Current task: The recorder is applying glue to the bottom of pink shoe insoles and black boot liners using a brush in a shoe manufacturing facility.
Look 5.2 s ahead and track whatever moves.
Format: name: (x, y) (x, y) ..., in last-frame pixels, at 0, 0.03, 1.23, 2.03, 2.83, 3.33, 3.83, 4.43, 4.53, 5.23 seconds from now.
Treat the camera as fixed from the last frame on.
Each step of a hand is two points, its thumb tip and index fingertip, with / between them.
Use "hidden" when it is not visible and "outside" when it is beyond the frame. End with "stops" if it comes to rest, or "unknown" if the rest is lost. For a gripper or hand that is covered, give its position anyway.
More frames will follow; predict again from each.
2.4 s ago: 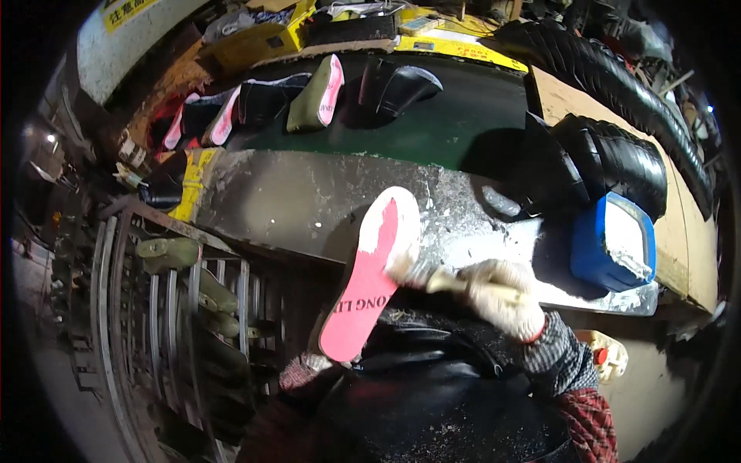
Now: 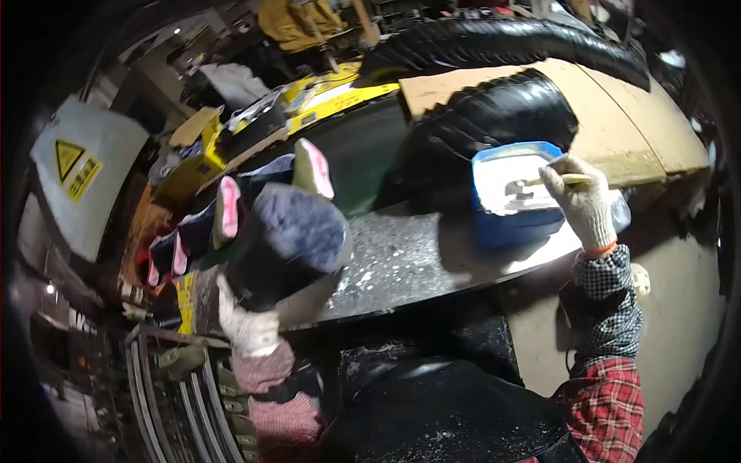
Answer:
wooden-handled glue brush: (542, 182) (546, 183) (295, 252) (414, 295) (456, 252) (423, 253) (375, 284) (563, 182) (567, 180) (370, 298)
black fur-lined boot liner: (284, 243) (273, 264) (290, 321) (313, 312) (319, 193) (264, 187) stops
olive shoe last with pink insole: (183, 360) (183, 360) (183, 360) (183, 360) (183, 360) (183, 360) (187, 393) (307, 311) (320, 306) (341, 326)
left hand: (223, 275)/(248, 253) (208, 295)/(232, 273) (288, 345)/(304, 336) (300, 325)/(317, 307) (317, 216)/(328, 214) (187, 343)/(163, 359) (191, 410)/(189, 397) (258, 345)/(276, 321) (285, 344)/(298, 330) (317, 347)/(338, 340)
right hand: (550, 176)/(555, 174) (545, 176)/(550, 174) (307, 254)/(306, 245) (428, 309)/(426, 291) (474, 262)/(476, 248) (440, 252)/(440, 243) (395, 291)/(395, 280) (568, 173)/(570, 175) (581, 170)/(579, 172) (379, 292)/(376, 289)

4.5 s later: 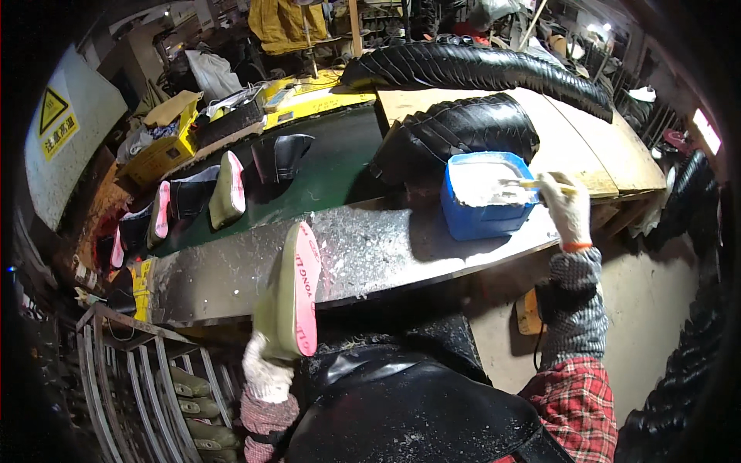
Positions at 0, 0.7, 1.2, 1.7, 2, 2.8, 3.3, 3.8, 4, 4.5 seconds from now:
wooden-handled glue brush: (530, 184) (349, 279) (311, 316) (345, 299) (365, 257) (467, 246) (443, 256) (332, 293) (485, 174) (522, 184)
olive shoe last with pink insole: (291, 293) (304, 316) (318, 302) (311, 312) (314, 320) (246, 184) stops
black fur-lined boot liner: hidden hidden hidden hidden hidden hidden (391, 171) (241, 264) (235, 278) (237, 279)
left hand: (255, 328)/(267, 316) (285, 336)/(307, 329) (287, 336)/(313, 328) (277, 343)/(306, 329) (282, 343)/(313, 335) (287, 210)/(302, 203) (376, 168)/(374, 164) (230, 303)/(220, 295) (219, 317)/(209, 297) (209, 312)/(212, 290)
right hand: (543, 176)/(541, 179) (360, 271)/(355, 271) (321, 320)/(319, 308) (366, 289)/(361, 284) (387, 275)/(373, 259) (454, 267)/(461, 223) (528, 244)/(531, 209) (325, 348)/(310, 293) (503, 179)/(502, 167) (531, 182)/(533, 182)

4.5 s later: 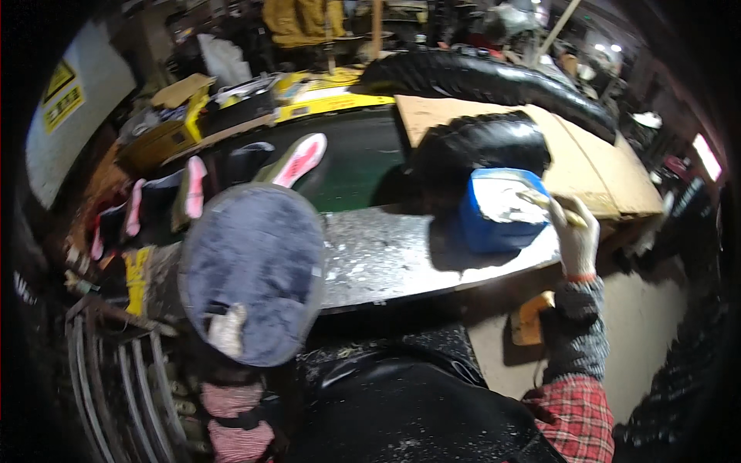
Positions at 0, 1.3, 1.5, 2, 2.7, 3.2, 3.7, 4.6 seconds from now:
wooden-handled glue brush: (544, 204) (371, 343) (412, 304) (411, 279) (382, 304) (353, 324) (559, 202) (356, 253)
black fur-lined boot liner: (252, 275) (311, 265) (322, 268) (306, 252) (283, 167) stops
olive shoe last with pink insole: hidden hidden hidden hidden hidden outside (235, 332) (314, 330)
left hand: (218, 309)/(222, 285) (288, 286)/(301, 271) (295, 287)/(308, 276) (299, 299)/(299, 289) (194, 453)/(185, 445) outside (183, 383)/(201, 353) (286, 349)/(308, 342)
right hand: (553, 203)/(554, 203) (388, 335)/(375, 332) (436, 297)/(431, 289) (425, 279)/(421, 279) (387, 310)/(377, 293) (377, 318)/(371, 309) (571, 197)/(569, 193) (359, 256)/(355, 262)

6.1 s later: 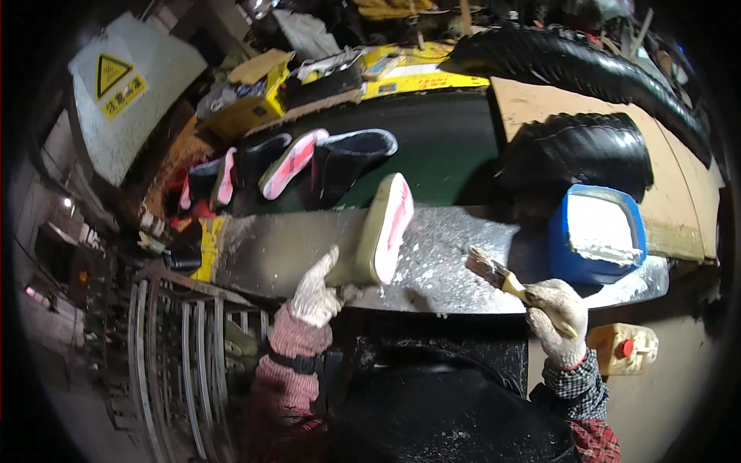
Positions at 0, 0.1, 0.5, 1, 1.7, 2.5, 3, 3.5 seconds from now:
wooden-handled glue brush: (515, 287) (544, 290) (598, 309) (637, 246) (374, 229) (431, 327) (486, 243) (507, 281)
olive shoe last with pink insole: (380, 231) (376, 200) (362, 147) stops
black fur-lined boot liner: hidden hidden (503, 170) (330, 255) (358, 298) (365, 277) (354, 282) (362, 154)
left hand: (330, 251)/(353, 252) (334, 229)/(355, 228) (492, 148)/(510, 161) (257, 305)/(279, 280) (316, 314)/(329, 297) (327, 286)/(343, 276) (342, 305)/(347, 287) (384, 202)/(385, 196)
right hand: (528, 313)/(532, 294) (553, 319)/(560, 300) (605, 333)/(614, 316) (645, 245)/(645, 243) (401, 240)/(399, 227) (452, 324)/(450, 314) (503, 268)/(501, 249) (523, 299)/(525, 288)

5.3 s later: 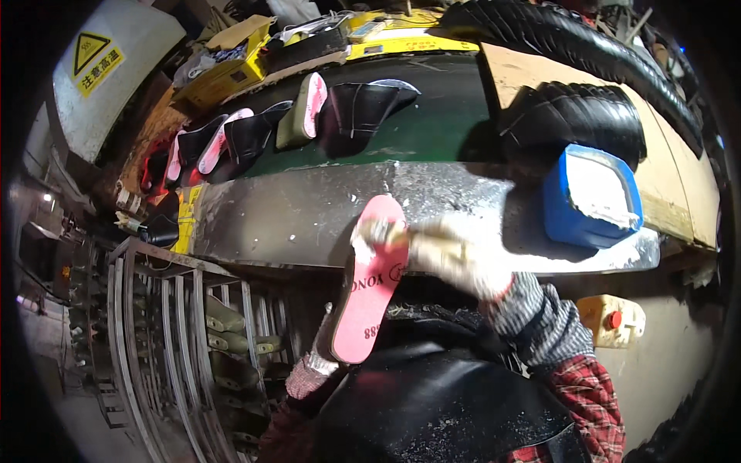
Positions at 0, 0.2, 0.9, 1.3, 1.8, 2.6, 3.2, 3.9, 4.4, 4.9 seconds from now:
wooden-handled glue brush: (411, 237) (438, 225) (434, 260) (433, 262) (428, 137) (683, 388) hidden hidden hidden hidden
olive shoe last with pink insole: (368, 280) (370, 281) (374, 263) (371, 269) (389, 181) (428, 82) stops
left hand: (330, 299)/(358, 289) (329, 302)/(359, 292) (344, 264)/(382, 254) (324, 289)/(361, 282) (357, 196)/(386, 193) (499, 89)/(507, 98) (604, 93)/(584, 85) (596, 137)/(571, 134) (720, 244)/(711, 234) (715, 280)/(709, 271)
right hand: (436, 264)/(434, 246) (447, 226)/(445, 220) (462, 260)/(452, 243) (453, 286)/(450, 270) (439, 160)/(433, 136) (684, 398)/(684, 396) unknown

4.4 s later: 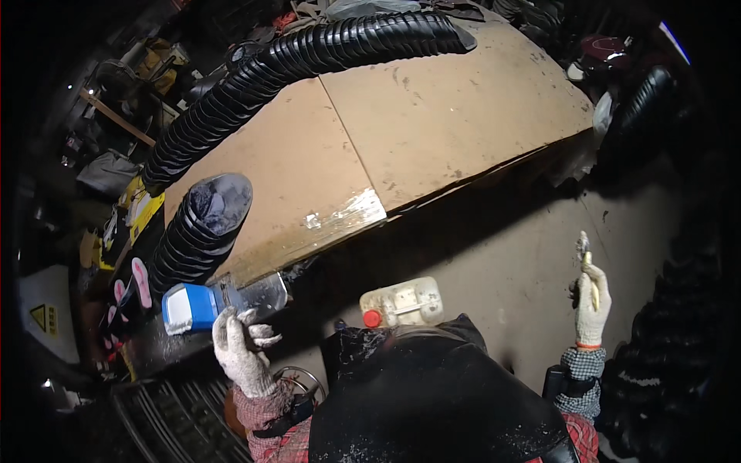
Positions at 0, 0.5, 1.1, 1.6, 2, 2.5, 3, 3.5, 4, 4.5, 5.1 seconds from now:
wooden-handled glue brush: (588, 264) (621, 177) (527, 56) (462, 61) (429, 161) (390, 364) outside outside (134, 311) (162, 250) (173, 282)
left hand: (229, 320)/(230, 306) (290, 338)/(285, 327) (347, 134)/(327, 131) (426, 134)/(420, 139) (476, 163)/(475, 174) (421, 370)/(430, 362) outside (246, 456)/(249, 452) (145, 306)/(150, 303) (166, 254)/(169, 259) (178, 279)/(174, 276)
right hand: (584, 277)/(583, 268) (619, 197)/(616, 186) (520, 71)/(519, 67) (467, 80)/(465, 75) (464, 175)/(436, 176) (441, 284)/(407, 286) (373, 311)/(347, 306) (257, 172)/(234, 157) unknown

